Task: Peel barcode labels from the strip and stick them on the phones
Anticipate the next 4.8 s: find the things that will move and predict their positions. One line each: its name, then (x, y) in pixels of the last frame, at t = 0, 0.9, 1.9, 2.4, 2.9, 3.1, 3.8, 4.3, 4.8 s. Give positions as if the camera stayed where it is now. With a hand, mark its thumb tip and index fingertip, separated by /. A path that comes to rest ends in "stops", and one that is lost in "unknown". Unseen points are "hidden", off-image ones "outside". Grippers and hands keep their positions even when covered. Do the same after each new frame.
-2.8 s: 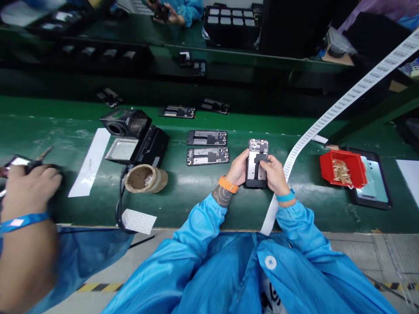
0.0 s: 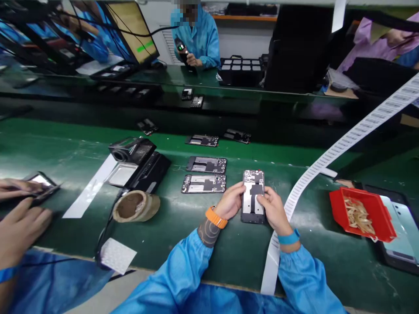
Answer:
black phone with open back: (253, 196) (253, 206) (245, 144) (234, 123) (225, 104) stops
black phone with open back: (237, 136) (237, 136) (237, 136) (237, 136) (237, 136) (260, 138) (274, 212) (275, 213) (251, 191)
long white barcode label strip: (340, 147) (340, 147) (340, 147) (340, 147) (340, 147) (340, 147) (323, 169) (339, 180) (317, 176)
left hand: (249, 186)/(251, 184) (243, 180)/(243, 183) (236, 141)/(233, 144) unknown
right hand: (256, 194)/(256, 191) (256, 200)/(251, 196) (278, 185)/(269, 183) (268, 186)/(259, 185) (267, 192)/(263, 185) (295, 205)/(290, 196) (285, 249)/(281, 234) (284, 256)/(278, 254) (253, 228)/(257, 232)

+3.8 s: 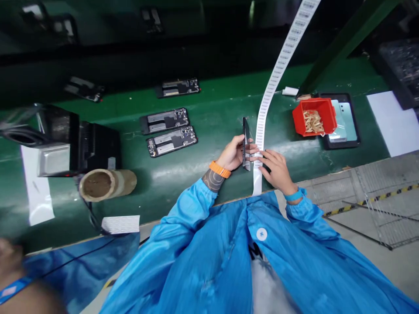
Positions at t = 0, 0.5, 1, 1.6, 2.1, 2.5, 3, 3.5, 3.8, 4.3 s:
black phone with open back: (246, 144) (247, 144) (220, 131) (215, 131) (231, 137) (231, 138) (226, 137) (222, 138) (220, 138) (217, 140)
long white barcode label strip: (276, 77) (290, 79) (256, 61) stops
small white sticker sheet: (290, 91) (290, 91) (290, 91) (290, 91) (290, 91) (290, 91) (290, 91) (288, 88) (306, 78) (236, 118)
left hand: (244, 133)/(253, 141) (247, 135)/(253, 142) (199, 121)/(229, 118) (197, 120)/(221, 122) (203, 116)/(212, 122) (210, 120)/(213, 119) (217, 124)/(230, 122) unknown
right hand: (260, 167)/(255, 158) (260, 171)/(255, 171) (226, 156)/(232, 160) (223, 152)/(231, 148) (236, 143)/(235, 136) (237, 142)/(235, 136) (235, 141)/(237, 143) (290, 96)/(287, 88) (309, 79)/(303, 78) (239, 115)/(239, 113)

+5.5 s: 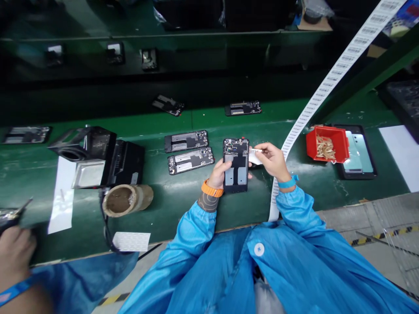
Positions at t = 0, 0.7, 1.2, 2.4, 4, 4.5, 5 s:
black phone with open back: (236, 165) (238, 164) (237, 161) (242, 157) (233, 150) (207, 104) (177, 52)
black phone with open back: (243, 108) (243, 108) (243, 108) (243, 108) (243, 108) (243, 108) (306, 90)
long white barcode label strip: (322, 92) (322, 92) (322, 92) (322, 92) (322, 92) (323, 54) (328, 95)
small white sticker sheet: (255, 156) (256, 157) (246, 148) (250, 150) stops
left hand: (231, 162)/(243, 156) (236, 157)/(246, 157) (228, 145)/(242, 153) (234, 151)/(226, 141) (232, 131)/(233, 129) unknown
right hand: (256, 152)/(255, 152) (259, 151)/(256, 151) (257, 150)/(260, 151) (239, 159)/(243, 160) (251, 161)/(247, 160) (288, 134)/(285, 139) (280, 137)/(275, 138)

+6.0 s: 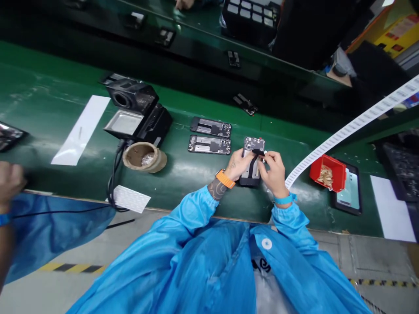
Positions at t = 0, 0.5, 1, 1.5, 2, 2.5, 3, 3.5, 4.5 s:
black phone with open back: (251, 161) (250, 164) (251, 166) (251, 168) (245, 162) (248, 168) (253, 172) (269, 186) (276, 182)
long white barcode label strip: (344, 133) (344, 133) (344, 133) (344, 133) (344, 133) (344, 133) (344, 133) (344, 133) (313, 137)
left hand: (258, 152)/(254, 155) (255, 153)/(254, 157) (257, 153)/(256, 154) (249, 144)/(262, 158) (234, 142)/(258, 154) unknown
right hand: (262, 163)/(259, 161) (260, 161)/(257, 161) (261, 164)/(257, 163) (260, 165)/(259, 166) (256, 176)/(257, 180) (250, 164)/(247, 164) (254, 176)/(254, 181) (340, 176)/(339, 182) (279, 189)/(279, 181)

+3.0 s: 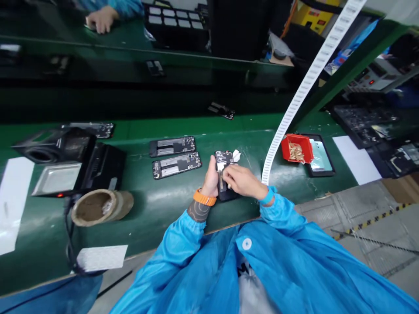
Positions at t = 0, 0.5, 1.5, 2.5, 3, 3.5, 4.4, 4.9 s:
black phone with open back: (226, 175) (238, 184) (243, 179) (221, 169) (220, 167) (218, 169) (204, 120) (186, 70)
long white barcode label strip: (304, 89) (304, 89) (273, 122) (275, 110) (275, 110) (275, 110) (275, 110) (278, 81)
small barcode label: hidden hidden hidden (232, 186) (219, 196) (220, 194) hidden hidden
left hand: (213, 156)/(235, 160) (238, 164)/(255, 175) (245, 158)/(261, 166) (219, 155)/(228, 154) (214, 150)/(223, 152) (208, 151)/(217, 156) (216, 118)/(215, 122) (226, 84)/(221, 79)
right hand: (230, 178)/(231, 183) (309, 148)/(309, 154) (262, 179)/(259, 172) (233, 183)/(237, 187) (217, 194)/(224, 198) (221, 192)/(229, 188) (251, 147)/(248, 146) (248, 152)/(246, 153)

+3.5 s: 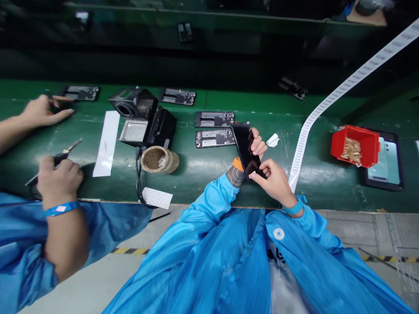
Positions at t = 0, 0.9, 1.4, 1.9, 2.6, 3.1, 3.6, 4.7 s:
black phone with open back: (248, 151) (247, 96) (242, 35) (226, 32) stops
black phone with open back: (293, 88) (293, 88) (293, 88) (284, 111) (269, 148) (261, 156) (259, 156) (255, 162)
long white barcode label strip: (339, 91) (339, 91) (361, 45) (364, 75) stops
left hand: (246, 129)/(254, 136) (260, 94)/(257, 100) (280, 52)/(274, 46) unknown
right hand: (253, 173)/(261, 171) (294, 134)/(289, 131) (287, 139)/(284, 140) (291, 138)/(286, 137) (273, 138)/(274, 144) (269, 151)/(267, 149) (265, 151)/(263, 151) (254, 154)/(253, 157)

